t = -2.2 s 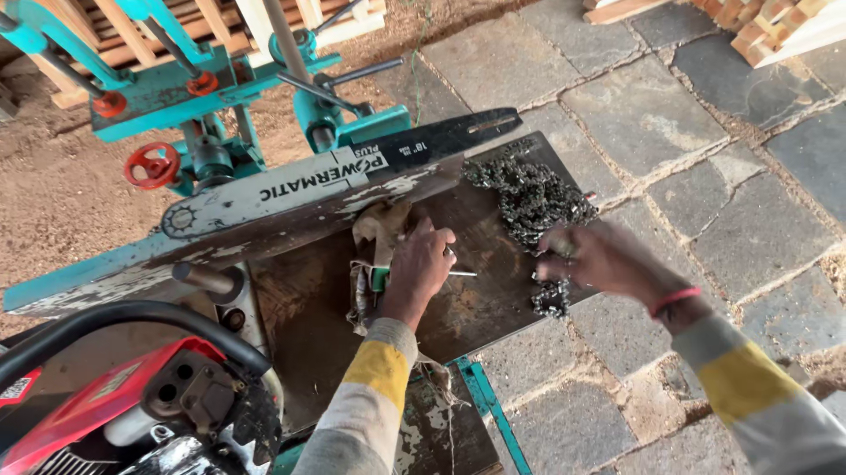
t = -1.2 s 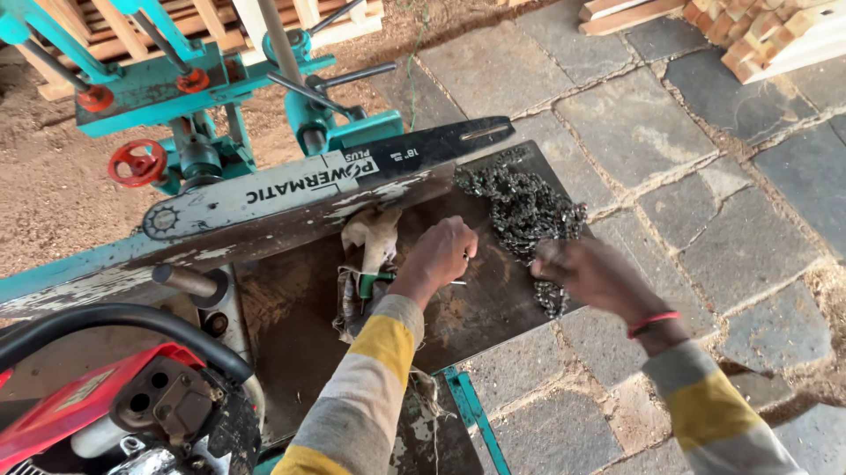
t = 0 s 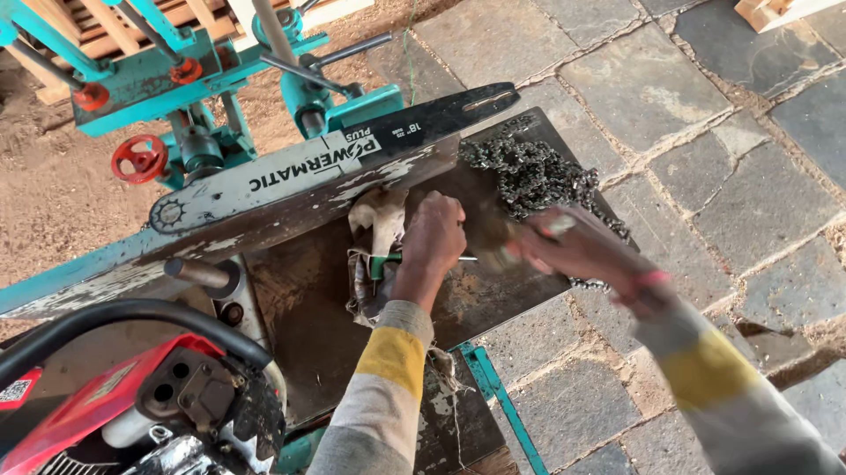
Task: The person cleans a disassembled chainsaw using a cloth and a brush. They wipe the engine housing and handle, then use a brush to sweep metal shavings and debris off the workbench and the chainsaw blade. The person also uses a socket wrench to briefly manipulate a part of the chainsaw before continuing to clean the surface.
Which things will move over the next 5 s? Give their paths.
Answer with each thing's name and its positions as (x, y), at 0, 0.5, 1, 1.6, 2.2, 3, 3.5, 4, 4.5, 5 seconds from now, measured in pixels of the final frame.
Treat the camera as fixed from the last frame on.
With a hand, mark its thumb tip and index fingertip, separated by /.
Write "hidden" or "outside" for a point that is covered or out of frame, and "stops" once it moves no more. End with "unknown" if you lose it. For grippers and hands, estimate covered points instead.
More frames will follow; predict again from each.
paint brush with tan bristles: (535, 237) (626, 311) (583, 247) (521, 375) outside outside outside outside (280, 455) outside
left hand: (458, 226)/(461, 216) (484, 219)/(483, 211) (470, 209)/(473, 203) (366, 272)/(432, 248) outside/(423, 429) outside/(385, 460) outside outside (362, 420)/(355, 405) (376, 462)/(366, 433)
right hand: (520, 234)/(527, 257) (626, 294)/(615, 315) (587, 252)/(573, 265) (547, 370)/(520, 356) outside outside outside/(529, 456) (558, 435)/(495, 415) outside/(411, 469) outside/(457, 441)

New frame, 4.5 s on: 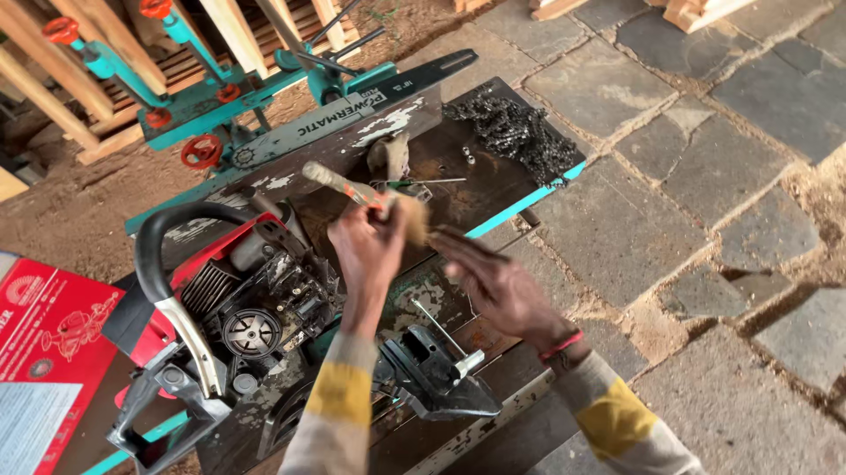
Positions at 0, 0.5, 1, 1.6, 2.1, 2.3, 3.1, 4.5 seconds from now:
paint brush with tan bristles: (370, 201) (404, 215) (470, 207) (464, 191) (549, 157) (494, 189) (515, 207) (444, 132)
left hand: (410, 206)/(404, 208) (421, 221)/(413, 210) (466, 254)/(451, 233) (439, 245)/(459, 227) (463, 239)/(442, 173) (454, 225)/(435, 171) (361, 192)/(415, 174) (233, 310)/(210, 294)
right hand: (459, 264)/(443, 242) (514, 220)/(467, 216) (467, 220)/(456, 197) (470, 178)/(472, 168) (534, 176)/(529, 176) (520, 168)/(508, 180) (494, 222)/(500, 206) (436, 140)/(438, 129)

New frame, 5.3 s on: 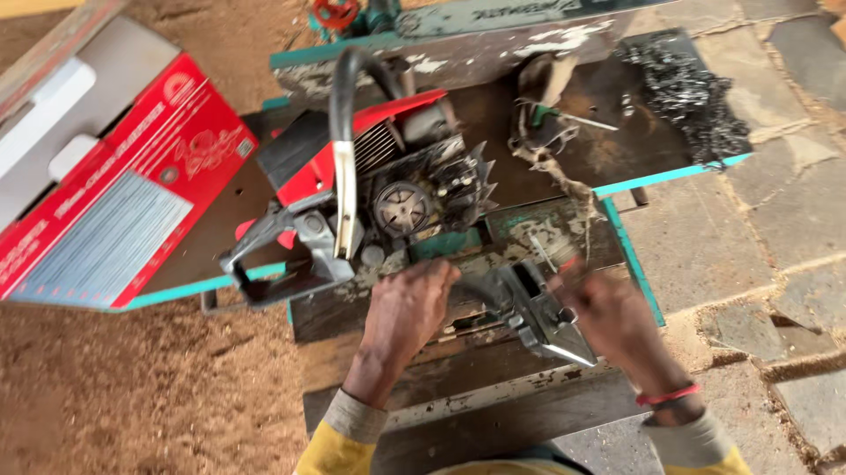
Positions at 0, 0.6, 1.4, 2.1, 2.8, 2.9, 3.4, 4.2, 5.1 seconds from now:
paint brush with tan bristles: (568, 270) (600, 230) (648, 170) (408, 231) (450, 176) (414, 179) (453, 137) (488, 125) (570, 63)
black chainsaw side cover with brake lever: (529, 306) (593, 255) (600, 163) stops
left hand: (452, 273)/(444, 271) (579, 134)/(541, 82) (388, 136)/(353, 113) (364, 139)/(345, 116) (339, 124)/(341, 141) (338, 123)/(343, 132) (352, 135)/(348, 133) (367, 140)/(354, 127) (372, 137)/(356, 126)
right hand: (554, 293)/(558, 283) (623, 251)/(599, 241) (678, 155)/(637, 163) (417, 202)/(405, 207) (440, 171)/(431, 171) (423, 172)/(412, 176) (498, 121)/(469, 122) (517, 83)/(482, 111) (554, 51)/(543, 57)

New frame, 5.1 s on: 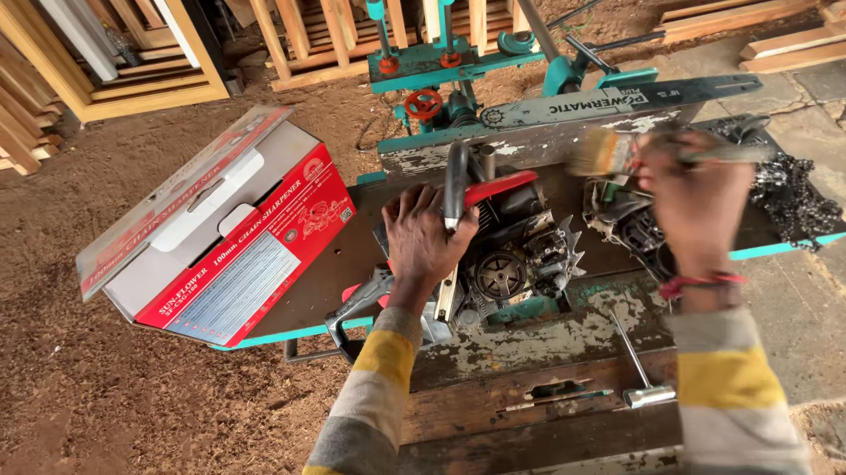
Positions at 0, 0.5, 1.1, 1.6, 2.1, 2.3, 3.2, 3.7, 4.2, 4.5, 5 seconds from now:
paint brush with tan bristles: (658, 154) (615, 178) (661, 182) (624, 243) (632, 275) (672, 291) (689, 250) (666, 252) (661, 256) (657, 257) (674, 262)
right hand: (643, 145)/(631, 148) (624, 162)/(623, 160) (641, 211)/(634, 216) (628, 245)/(620, 242) (625, 269)/(621, 259) (670, 283)/(660, 282) (685, 240)/(682, 239) (643, 249)/(651, 233) (627, 253)/(633, 227) (620, 256)/(626, 229) (637, 253)/(642, 232)

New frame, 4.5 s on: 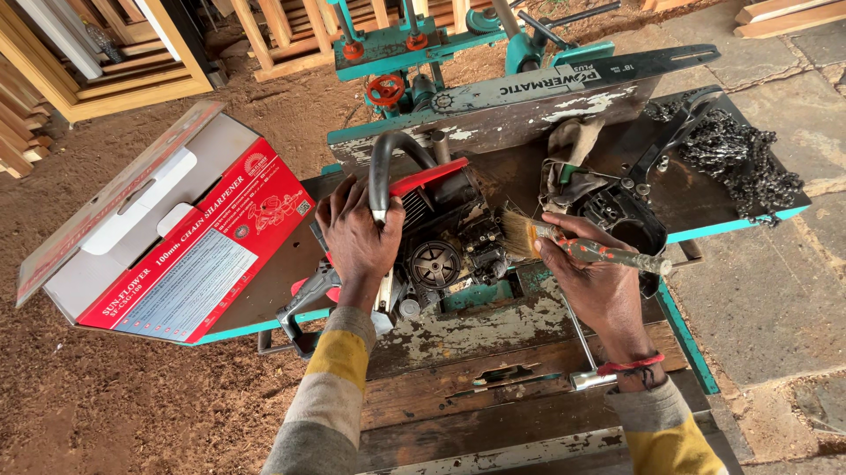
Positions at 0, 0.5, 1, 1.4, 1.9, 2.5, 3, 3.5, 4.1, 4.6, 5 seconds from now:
paint brush with tan bristles: (575, 245) (591, 250) (598, 265) (570, 281) (594, 246) (593, 248) (479, 243) (449, 247) (454, 279) (479, 247) (510, 231)
red and black chainsaw body: (410, 239) (409, 238) (408, 240) (408, 237) (409, 240) (410, 240) (409, 241) (402, 245) (395, 240) stops
left hand: (395, 201)/(381, 185) (396, 200)/(382, 182) (394, 200)/(381, 185) (395, 201)/(380, 188) (395, 201)/(380, 185) (396, 202)/(380, 183) (394, 203)/(379, 186) (378, 199)/(376, 183) (364, 204)/(378, 186) stops
right hand: (540, 246)/(547, 218) (557, 242)/(562, 221) (568, 257)/(569, 240) (545, 279)/(539, 266) (560, 240)/(562, 220) (559, 239)/(561, 221) (467, 227)/(460, 220) (422, 246)/(428, 241) (428, 270)/(430, 257) (435, 241)/(436, 231) (481, 217)/(477, 210)

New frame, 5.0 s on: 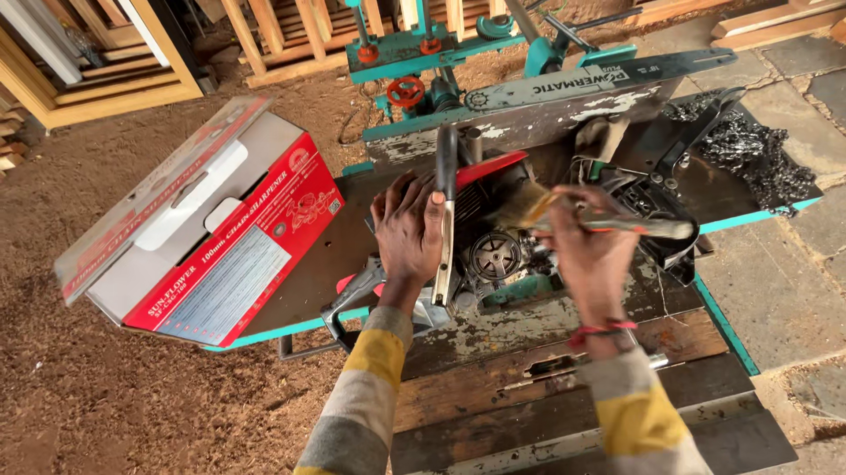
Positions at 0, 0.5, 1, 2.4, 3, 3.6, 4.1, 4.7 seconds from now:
paint brush with tan bristles: (582, 218) (561, 223) (609, 216) (506, 264) (461, 300) (471, 303) (474, 289) (465, 277)
left hand: (436, 194)/(438, 178) (436, 195)/(440, 176) (436, 194)/(440, 175) (429, 197)/(436, 179) (413, 193)/(433, 178) stops
right hand: (552, 204)/(545, 198) (539, 206)/(538, 199) (580, 195)/(578, 191) (475, 262)/(469, 249) (449, 299)/(443, 292) (443, 294)/(438, 283) (446, 273)/(445, 262) (447, 264)/(442, 256)

